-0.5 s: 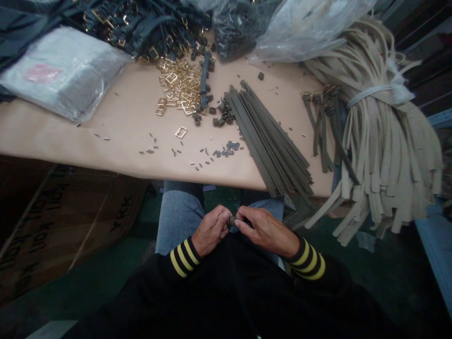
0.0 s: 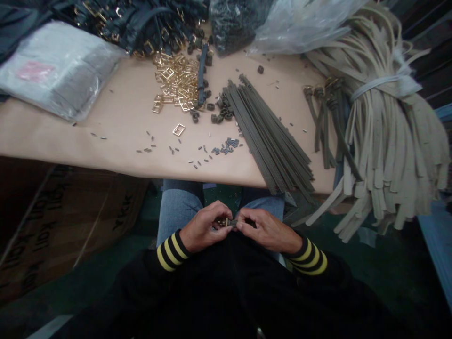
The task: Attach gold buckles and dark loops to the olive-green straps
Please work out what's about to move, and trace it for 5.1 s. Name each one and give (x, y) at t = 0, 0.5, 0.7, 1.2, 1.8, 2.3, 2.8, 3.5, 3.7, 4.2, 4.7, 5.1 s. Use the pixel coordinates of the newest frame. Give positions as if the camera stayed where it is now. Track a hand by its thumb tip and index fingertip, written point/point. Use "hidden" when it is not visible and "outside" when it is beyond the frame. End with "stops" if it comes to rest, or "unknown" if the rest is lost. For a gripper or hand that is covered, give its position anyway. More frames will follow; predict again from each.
olive-green strap with gold buckle: (237, 224) (240, 224) (241, 223) (246, 226) (241, 224) (237, 225) (244, 208) (344, 142) stops
olive-green strap: hidden hidden hidden hidden hidden hidden hidden hidden (271, 117) (239, 154) (239, 222) (240, 216)
left hand: (230, 228)/(232, 223) (231, 225)/(233, 224) (232, 223)/(233, 223) (232, 223)/(232, 224) (232, 222)/(232, 225) (232, 218)/(236, 221) (246, 209)/(252, 197) (227, 147)/(228, 141) (227, 147)/(228, 141) (194, 134)/(201, 138) (226, 197)/(224, 206) (203, 188)/(201, 194)
right hand: (239, 225)/(242, 231) (239, 226)/(241, 232) (238, 225)/(240, 230) (246, 231)/(255, 237) (243, 228)/(248, 238) (239, 225)/(244, 235) (247, 215)/(256, 226) (298, 99)/(301, 99) (264, 114)/(266, 113) (265, 157)/(268, 165) (230, 220)/(231, 217) (249, 224)/(243, 223)

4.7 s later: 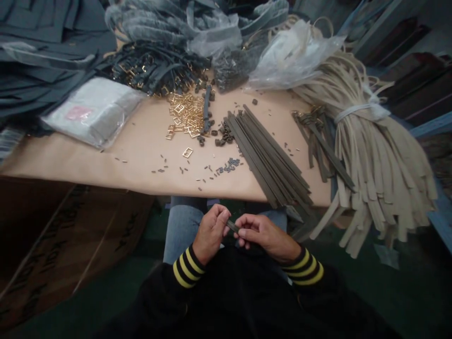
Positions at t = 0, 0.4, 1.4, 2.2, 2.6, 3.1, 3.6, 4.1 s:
olive-green strap: (244, 234) (244, 228) (241, 231) (238, 230) (236, 231) (236, 228) (236, 228) (251, 229)
left hand: (230, 211)/(229, 219) (210, 202)/(208, 209) (230, 215)/(229, 225) (233, 230)/(236, 228) (232, 231)/(235, 234) (227, 227)/(227, 228) (228, 217)/(231, 223) (232, 222)/(234, 221)
right hand: (235, 232)/(235, 230) (252, 234)/(247, 234) (241, 236)/(242, 240) (235, 231)/(235, 231) (236, 235)/(236, 238) (238, 235)/(239, 237) (238, 232)/(239, 234) (252, 236)/(246, 232)

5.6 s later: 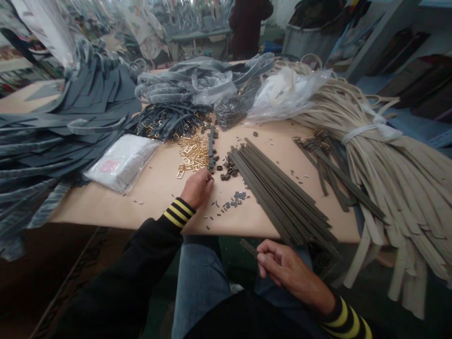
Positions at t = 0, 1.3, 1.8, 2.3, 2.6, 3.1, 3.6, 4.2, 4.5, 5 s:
olive-green strap: (257, 254) (255, 261) (247, 246) (251, 238) (260, 242) (266, 262) (269, 286) (267, 284) (265, 282) (268, 279)
gold buckle: (196, 191) (196, 191) (196, 191) (198, 191) (246, 245) (255, 273) (253, 274) (259, 280) (263, 281) (258, 272)
small dark loop: (210, 178) (252, 261) hidden hidden hidden hidden hidden hidden hidden hidden
left hand: (212, 182)/(213, 184) (250, 256)/(250, 271) (231, 229)/(230, 238) (199, 190)/(196, 194) (238, 240)/(238, 247) (255, 266)/(252, 282) (255, 264)/(251, 275) (259, 268)/(264, 281) (261, 270)/(255, 271) (256, 270)/(254, 276)
right hand: (256, 253)/(258, 260) (255, 266)/(246, 261) (250, 250)/(254, 261) (250, 241)/(251, 248) (250, 246)/(249, 247) (265, 266)/(264, 268) (274, 290)/(272, 297) (269, 287)/(266, 293) (264, 280)/(265, 287) (260, 278)/(259, 281)

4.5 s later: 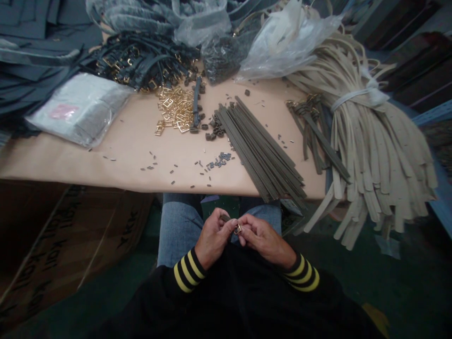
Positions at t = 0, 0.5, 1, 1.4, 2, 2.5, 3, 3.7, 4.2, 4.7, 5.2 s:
olive-green strap: (239, 229) (242, 227) (235, 222) (236, 226) (235, 231) (237, 228) (235, 235) (236, 236) (238, 240) (240, 239) (236, 234)
gold buckle: (237, 229) (234, 222) (232, 221) (233, 224) (234, 230) (235, 229) (231, 236) (234, 237) (235, 242) (234, 239) (234, 237)
left hand: (236, 219)/(231, 222) (232, 220)/(229, 226) (229, 215)/(224, 221) (229, 219)/(225, 226) (233, 227)/(230, 229) (236, 231)/(243, 227) (233, 239)/(232, 243) (235, 239)/(229, 238) (238, 244)/(236, 240) (237, 241)/(228, 237) (234, 230)/(226, 232)
right hand: (238, 227)/(239, 233) (235, 227)/(234, 229) (236, 223)/(238, 230) (236, 224)/(239, 231) (235, 229)/(238, 227) (235, 231)/(237, 229) (234, 238)/(235, 237) (234, 237)/(236, 238) (236, 243)/(237, 244) (234, 244)/(235, 239) (232, 238)/(233, 241)

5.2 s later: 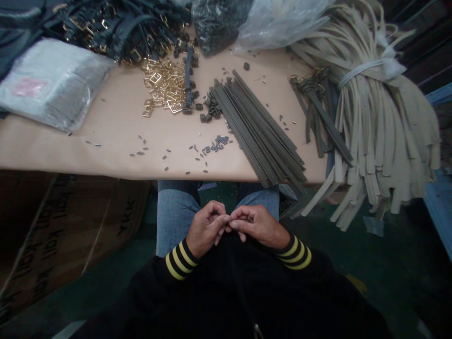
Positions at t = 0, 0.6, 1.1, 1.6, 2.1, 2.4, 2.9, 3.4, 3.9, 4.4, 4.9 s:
olive-green strap: (234, 220) (235, 221) (234, 228) (239, 230) (241, 231) (238, 231) (236, 228) (230, 220) (243, 214) (246, 211) (244, 219)
small dark loop: (208, 119) (208, 119) (208, 119) (208, 119) (208, 119) (208, 119) (208, 119) (208, 119) (206, 117) (219, 143) (242, 217)
left hand: (232, 216)/(224, 219) (232, 221)/(230, 223) (235, 235)/(232, 230) (233, 236)/(237, 231) (235, 233)/(234, 231) (233, 228)/(232, 233) (228, 225)/(231, 232) (225, 219)/(225, 226) (222, 211)/(220, 222) (225, 212)/(222, 222) (232, 217)/(232, 226)
right hand: (230, 224)/(231, 226) (233, 224)/(235, 222) (239, 231)/(240, 229) (243, 234)/(245, 231) (246, 231)/(246, 231) (248, 232)/(245, 232) (245, 231)/(240, 231) (237, 222)/(231, 219) (210, 115)/(203, 117) (221, 145)/(215, 146) (248, 218)/(240, 217)

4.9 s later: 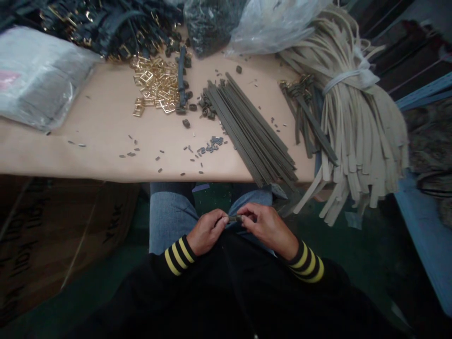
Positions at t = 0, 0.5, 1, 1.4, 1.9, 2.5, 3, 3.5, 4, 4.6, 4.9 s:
olive-green strap: (240, 218) (240, 219) (236, 220) (235, 222) (230, 225) (233, 225) (234, 222) (240, 223) (241, 225) (232, 225) (230, 220)
small dark loop: (237, 218) (230, 219) (228, 221) (228, 223) (229, 225) (227, 225) (227, 224) (233, 223) (233, 225) (228, 225) hidden
left hand: (228, 218)/(228, 226) (226, 218)/(227, 227) (226, 219)/(228, 229) (225, 223)/(228, 221) (221, 230)/(222, 226) (224, 222)/(223, 233) (224, 221)/(223, 230) (224, 221)/(222, 230) (224, 223)/(223, 231) (224, 221)/(223, 233) (227, 219)/(228, 224)
right hand: (244, 217)/(236, 217) (236, 221)/(232, 221) (234, 222)/(234, 222) (231, 223)/(233, 224) (235, 226)/(238, 228) (234, 226)/(231, 228) (232, 224)/(231, 219) (241, 229)/(246, 228) (242, 229)/(244, 236) (232, 227)/(236, 235) (229, 226)/(231, 234)

